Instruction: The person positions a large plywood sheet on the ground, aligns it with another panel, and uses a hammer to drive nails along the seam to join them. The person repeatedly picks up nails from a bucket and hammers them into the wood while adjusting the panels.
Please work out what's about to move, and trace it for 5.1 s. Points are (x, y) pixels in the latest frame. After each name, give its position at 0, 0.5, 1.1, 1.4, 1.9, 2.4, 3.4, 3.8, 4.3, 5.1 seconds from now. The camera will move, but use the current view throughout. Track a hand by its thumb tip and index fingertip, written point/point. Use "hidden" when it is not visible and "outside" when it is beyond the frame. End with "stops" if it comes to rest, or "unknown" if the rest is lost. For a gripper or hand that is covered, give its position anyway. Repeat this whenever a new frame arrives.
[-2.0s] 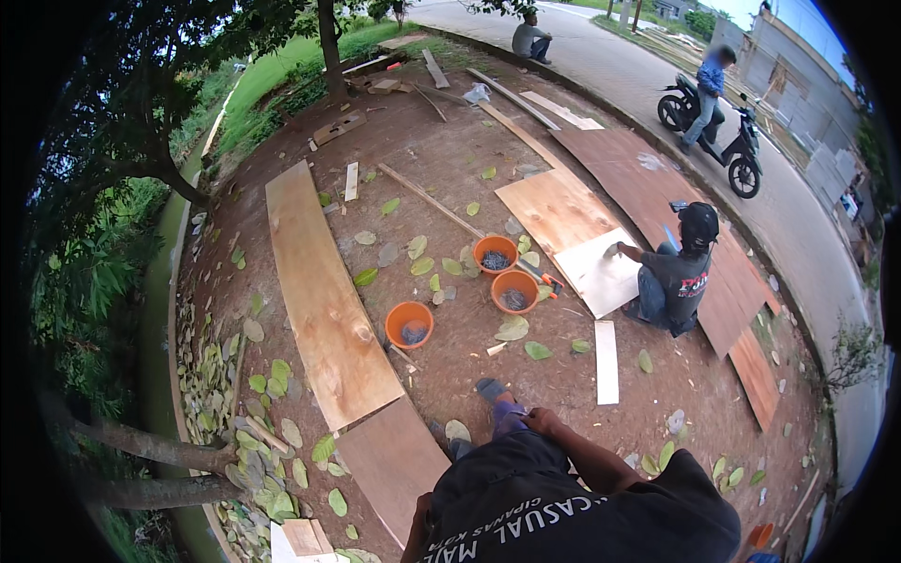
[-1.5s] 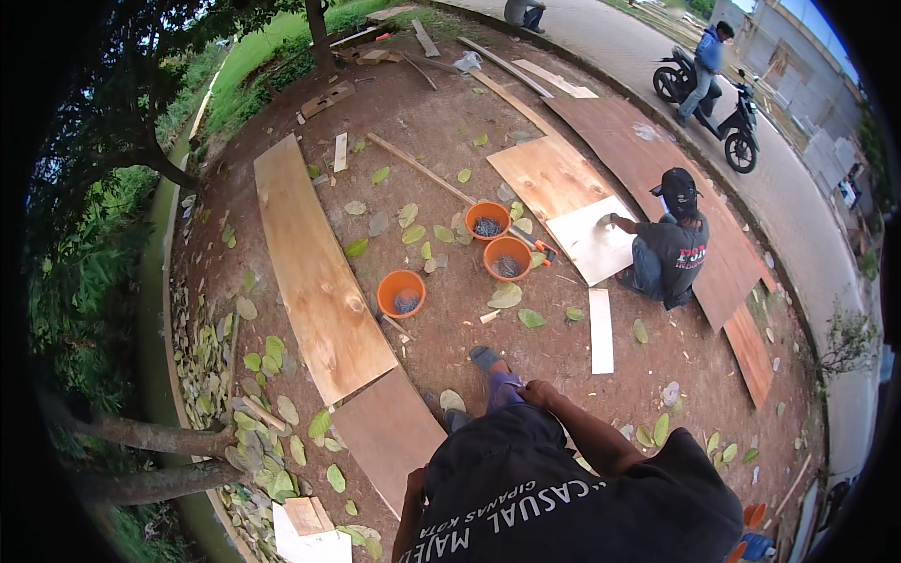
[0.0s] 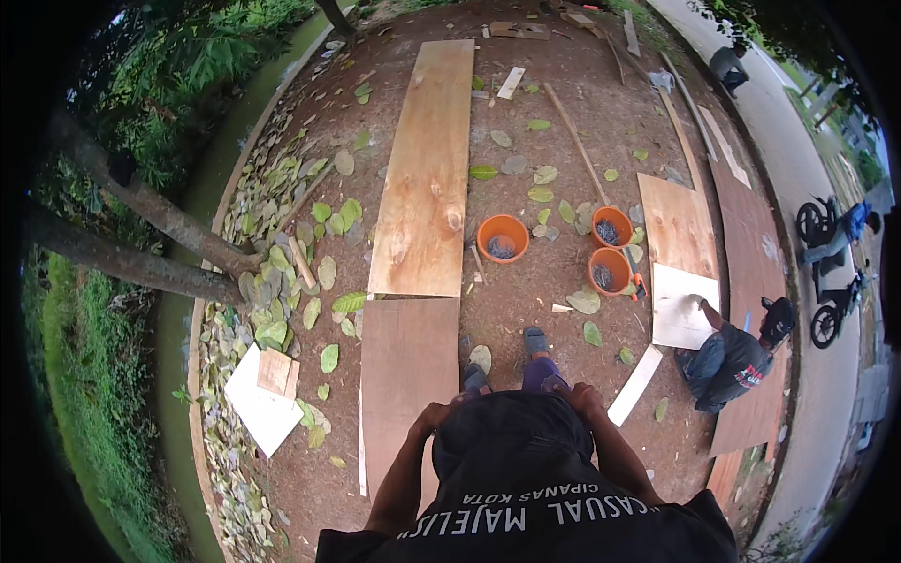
dark brown plywood sheet: (405, 415) (405, 415) (405, 415) (405, 415) (415, 434) (412, 441) (412, 438) (409, 432) stops
left hand: (450, 413)/(447, 415) (473, 403)/(476, 402) (452, 409)/(461, 404) (464, 416)/(473, 416) (460, 423)/(456, 421) (459, 438)/(452, 436) (451, 435)/(452, 436) (448, 434)/(452, 436) (438, 431)/(442, 435) (449, 439)/(451, 439)
right hand: (552, 386)/(568, 395) (568, 349)/(579, 347) (477, 304)/(482, 302) (377, 333)/(368, 329) (360, 337)/(353, 332) (358, 334)/(354, 331) (357, 331)/(354, 328) (357, 328)/(353, 325) (355, 323)/(352, 320) (357, 332)/(352, 327)

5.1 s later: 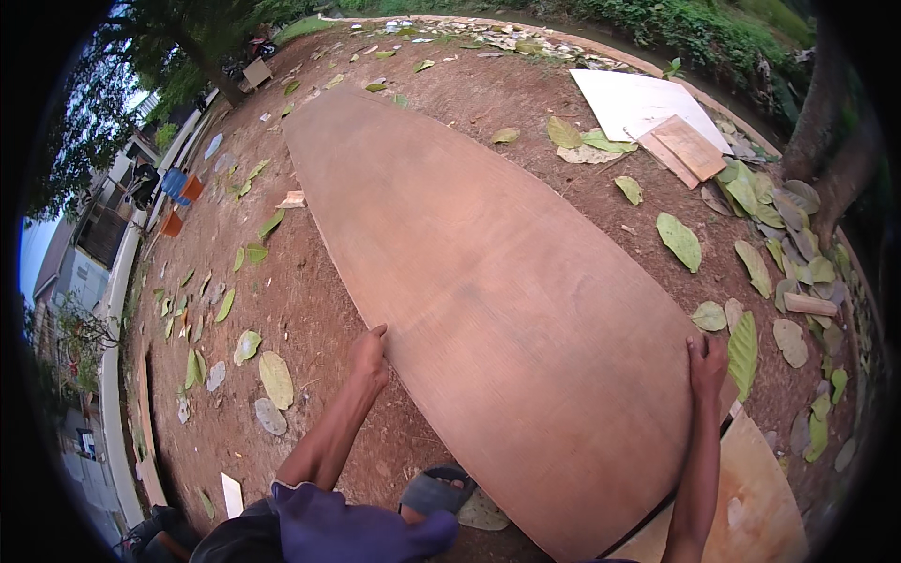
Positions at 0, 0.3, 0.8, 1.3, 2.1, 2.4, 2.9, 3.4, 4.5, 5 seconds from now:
dark brown plywood sheet: (450, 265) (447, 267) (486, 280) (549, 334) (560, 352) (557, 357) (565, 365) (571, 374) (542, 344) (538, 340)
left hand: (386, 325)/(390, 326) (392, 337)/(392, 339) (395, 351)/(396, 350) (387, 346)/(393, 355) (390, 345)/(394, 358) (392, 342)/(391, 346) (392, 354)/(395, 365) (392, 356)/(396, 369) (391, 295)/(395, 296) (366, 318)/(362, 303)
right hand: (694, 342)/(707, 338) (699, 338)/(710, 335) (698, 335)/(709, 333) (739, 359)/(745, 357) (726, 381)/(742, 368) (708, 377)/(729, 365) (710, 391)/(732, 374) (734, 393)/(746, 379) (495, 516)/(542, 487) (498, 517)/(545, 490)

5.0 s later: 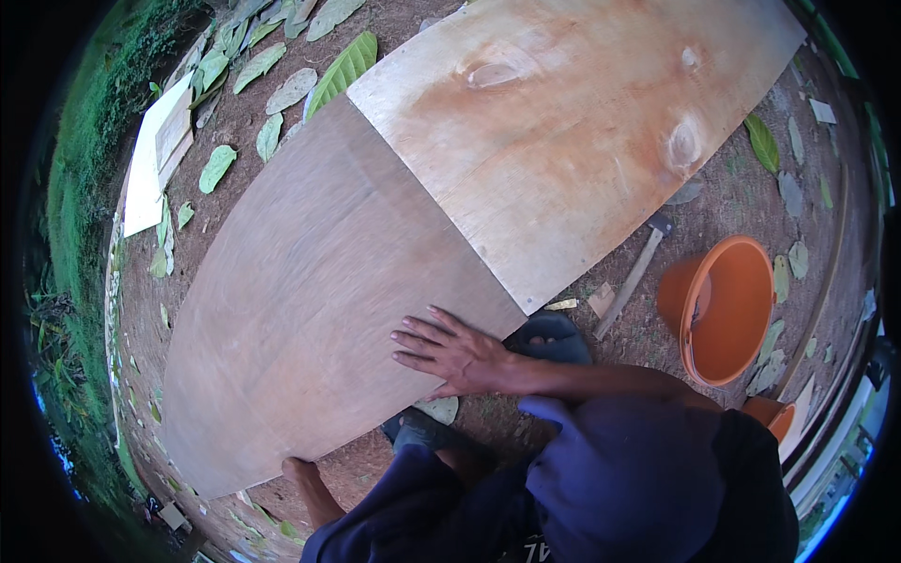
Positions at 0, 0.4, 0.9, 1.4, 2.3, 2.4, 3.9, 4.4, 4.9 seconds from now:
dark brown plywood sheet: (293, 321) (297, 317) (292, 316) (285, 322) (293, 315) (291, 312) (209, 230) (218, 214) (301, 294)
left hand: (306, 455)/(295, 456) (309, 455)/(302, 455) (298, 443)/(298, 443) (294, 447)/(302, 445) (285, 445)/(290, 438) (281, 447)/(292, 439) (353, 135)/(328, 149) (351, 131)/(324, 145) (326, 118)/(306, 127)
right hand: (429, 401)/(395, 354) (428, 401)/(401, 351) (422, 390)/(403, 347) (425, 388)/(406, 346) (378, 315)/(373, 266) (379, 290)/(377, 239) (390, 298)/(406, 252) (380, 286)/(395, 243) (418, 348)/(424, 334)

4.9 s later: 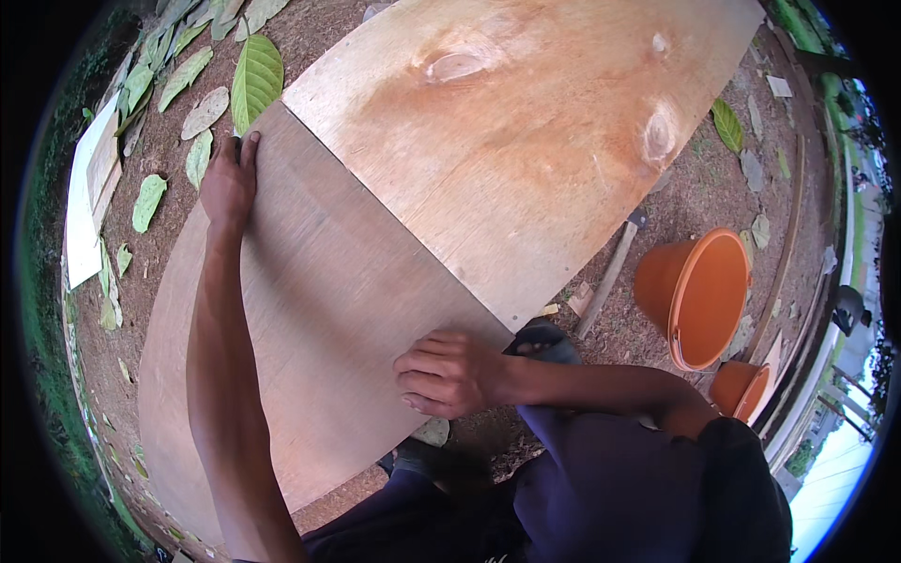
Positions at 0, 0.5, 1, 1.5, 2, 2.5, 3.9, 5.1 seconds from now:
dark brown plywood sheet: (275, 369) (282, 366) (279, 462) (279, 462) (281, 417) (272, 389) (252, 377) (247, 364)
left hand: (262, 132)/(239, 144) (268, 140)/(239, 124) (340, 397)/(317, 372) (348, 475)/(323, 473) (322, 469)/(290, 459) (308, 474)/(283, 460) (274, 472)/(282, 458) (263, 499)/(269, 482)
right hand: (408, 391)/(412, 374) (504, 363)/(508, 355) (521, 392)/(535, 371) (514, 333)/(519, 292) (505, 331)/(504, 285) (501, 326)/(503, 286) (501, 330)/(492, 309) (495, 336)/(485, 308)

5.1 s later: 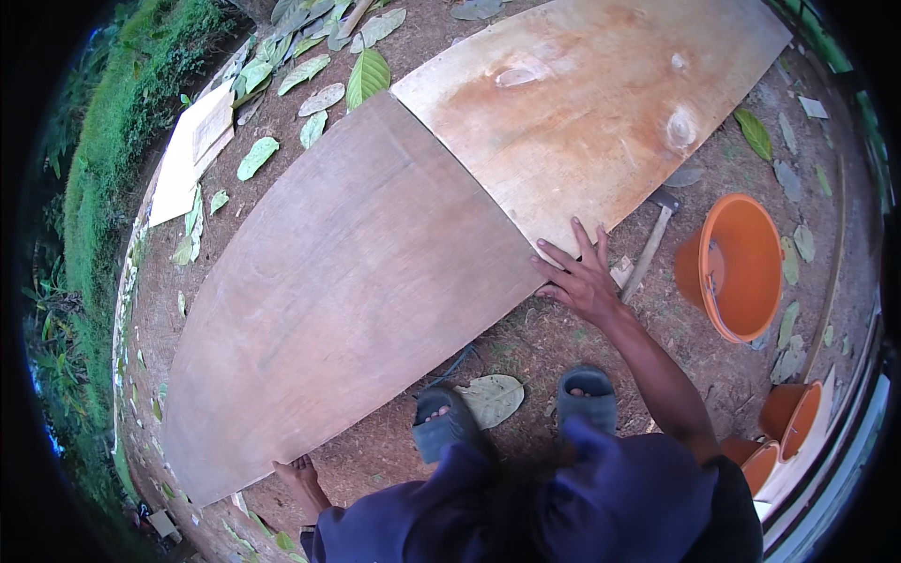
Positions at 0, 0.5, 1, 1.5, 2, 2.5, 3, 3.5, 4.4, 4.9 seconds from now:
left hand: (272, 457)/(285, 446) (275, 457)/(281, 446) (275, 452)/(280, 441) (270, 441)/(275, 432) (275, 438)/(276, 433) (287, 446)/(285, 447) (276, 436)/(275, 430) stops
right hand: (542, 296)/(534, 264) (548, 295)/(543, 263) (546, 296)/(540, 264) (540, 292)/(534, 258) (539, 290)/(529, 262) (543, 290)/(536, 265) (505, 318)/(498, 312) (508, 289)/(501, 308) (512, 294)/(505, 311) (514, 295)/(507, 313)

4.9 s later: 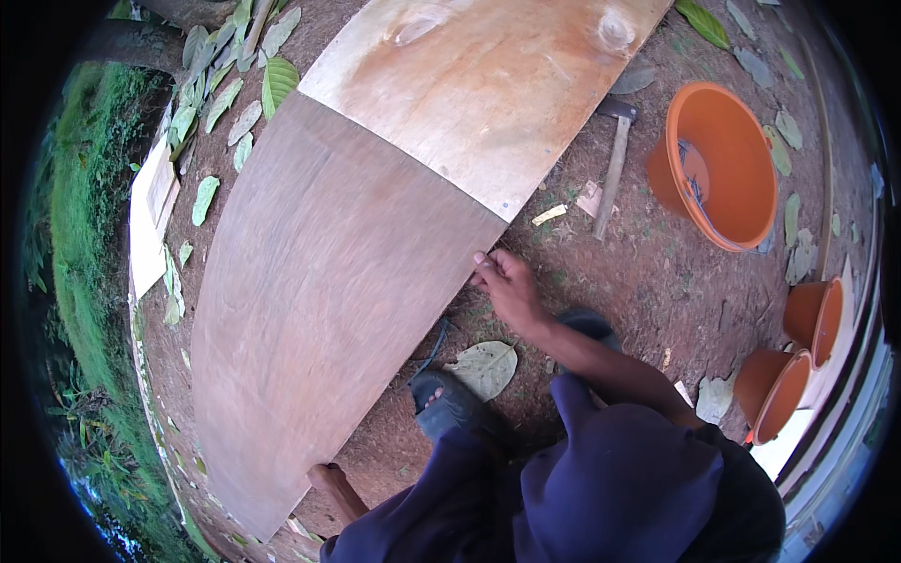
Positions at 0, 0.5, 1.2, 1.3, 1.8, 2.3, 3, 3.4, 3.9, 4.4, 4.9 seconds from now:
dark brown plywood sheet: (296, 317) (290, 315) (296, 311) (304, 308) (300, 312) (297, 310) (314, 282) stops
hammer with wooden handle: (615, 163) (615, 163) (615, 163) (615, 163) (615, 163) (615, 163) (615, 163) (615, 163) (615, 163) (610, 176) (631, 208)
left hand: (310, 458)/(310, 455) (310, 465)/(307, 461) (319, 463)/(316, 462) (328, 461)/(325, 461) (326, 465)/(323, 465) (316, 462)/(311, 460) (451, 240)/(442, 219) (447, 237)/(438, 220) (438, 229)/(436, 213) (438, 229)/(431, 214) (427, 188)/(414, 145)
right hand: (475, 256)/(475, 276) (479, 256)/(476, 272) (477, 255)/(478, 273) (483, 251)/(485, 273) (479, 247)/(478, 268) (489, 236)/(502, 263) (591, 233)/(592, 250) (602, 198)/(605, 199) (600, 196)/(621, 181) (599, 235)/(620, 223) (723, 159)/(719, 154)

